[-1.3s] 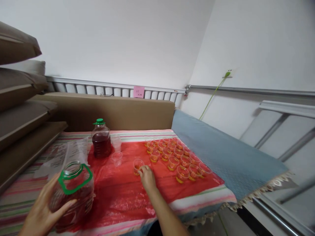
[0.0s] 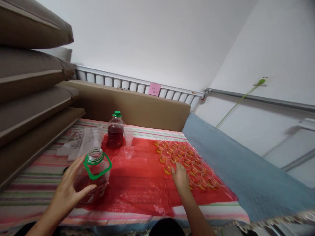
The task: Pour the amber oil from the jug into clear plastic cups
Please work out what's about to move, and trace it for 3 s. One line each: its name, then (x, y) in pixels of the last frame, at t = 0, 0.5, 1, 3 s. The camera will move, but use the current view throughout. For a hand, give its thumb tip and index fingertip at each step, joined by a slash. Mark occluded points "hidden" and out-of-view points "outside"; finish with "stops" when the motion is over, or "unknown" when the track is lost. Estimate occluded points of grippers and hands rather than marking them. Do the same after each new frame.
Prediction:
open oil jug with green handle: (94, 177) (93, 176) (94, 176) (105, 179)
clear plastic cup: (128, 152) (129, 152) (139, 171) (148, 170)
left hand: (94, 179)/(86, 157) (95, 180)/(85, 158) (97, 178)/(88, 156) (82, 185)/(78, 184)
right hand: (173, 167)/(172, 162) (129, 155)/(130, 153) (142, 173)/(141, 174) (138, 177)/(131, 185)

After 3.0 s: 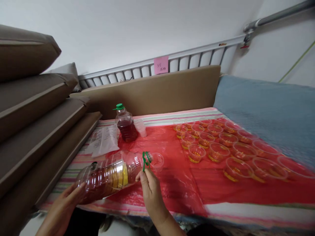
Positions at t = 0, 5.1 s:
open oil jug with green handle: (109, 176) (99, 176)
right hand: (143, 172)/(137, 181) (108, 165)/(108, 174)

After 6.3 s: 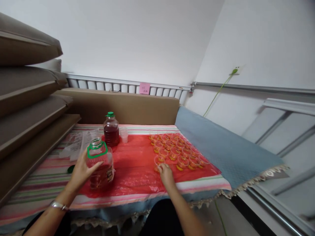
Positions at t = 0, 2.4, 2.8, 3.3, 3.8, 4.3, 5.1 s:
open oil jug with green handle: (100, 167) (93, 161) (92, 162) (92, 161) (92, 161) (93, 160) (95, 159)
clear plastic cup: hidden hidden hidden hidden hidden (124, 140) (123, 154)
clear plastic cup: hidden hidden hidden hidden hidden (128, 135) (134, 143)
stack of clear plastic cups: (124, 135) (128, 150) (126, 143) (116, 137) (113, 137) (109, 140) (109, 140)
left hand: (101, 160)/(92, 145) (98, 162)/(89, 145) (95, 163)/(89, 146) stops
right hand: (160, 167)/(157, 168) (136, 149)/(138, 148) (135, 147)/(135, 147) (127, 138)/(127, 140) (124, 139)/(125, 139) (131, 141)/(133, 141) (139, 148)/(139, 150)

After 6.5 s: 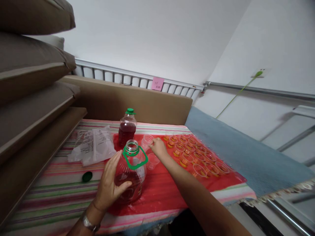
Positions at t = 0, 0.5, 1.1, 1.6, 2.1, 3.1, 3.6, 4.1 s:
open oil jug with green handle: (130, 174) (130, 172) (130, 174) (130, 173) (130, 173) (129, 173) (131, 179) (133, 185)
clear plastic cup: (147, 142) (147, 142) (168, 170) (170, 168) stops
clear plastic cup: hidden hidden (143, 149) (140, 147) (139, 143) (145, 144) (146, 152) (146, 152)
left hand: (129, 179)/(121, 155) (129, 178)/(121, 154) (128, 180)/(119, 156) (128, 183)/(119, 157) (128, 183)/(119, 157) (127, 187)/(118, 159) unknown
right hand: (150, 145)/(150, 145) (150, 142)/(150, 143) (176, 173)/(169, 166) (140, 154)/(137, 152) (140, 147)/(139, 148) (146, 146)/(143, 146) (136, 154)/(131, 148) (128, 159)/(126, 160)

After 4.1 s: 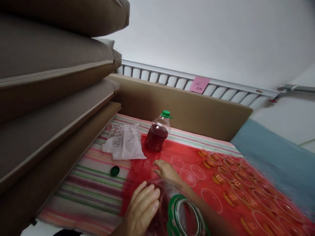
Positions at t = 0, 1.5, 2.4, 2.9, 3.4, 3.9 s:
open oil jug with green handle: (170, 213) (164, 203) (176, 210) (197, 230) (158, 229) (148, 220)
clear plastic cup: (150, 167) (186, 197) stops
left hand: (154, 232)/(157, 205) (157, 199)/(151, 170) (138, 195)/(137, 191) (144, 202)/(154, 197) (112, 225)/(108, 214) (106, 229)/(93, 218)
right hand: (156, 167)/(154, 166) (221, 216)/(213, 204) outside outside outside (197, 228)/outside

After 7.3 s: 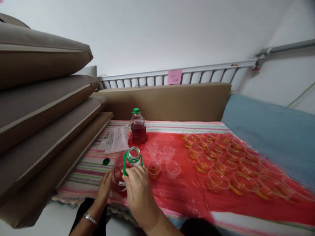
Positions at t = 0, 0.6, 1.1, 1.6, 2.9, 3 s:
open oil jug with green handle: (126, 170) (113, 171) (115, 172) (115, 171) (116, 165) (116, 165)
clear plastic cup: (154, 169) (154, 169) (153, 170) (156, 184) (172, 135) (170, 135)
right hand: (126, 175)/(121, 177) (108, 174)/(105, 167) (155, 177)/(154, 172) (163, 188)/(159, 190) (173, 135)/(175, 132) (172, 138)/(172, 135)

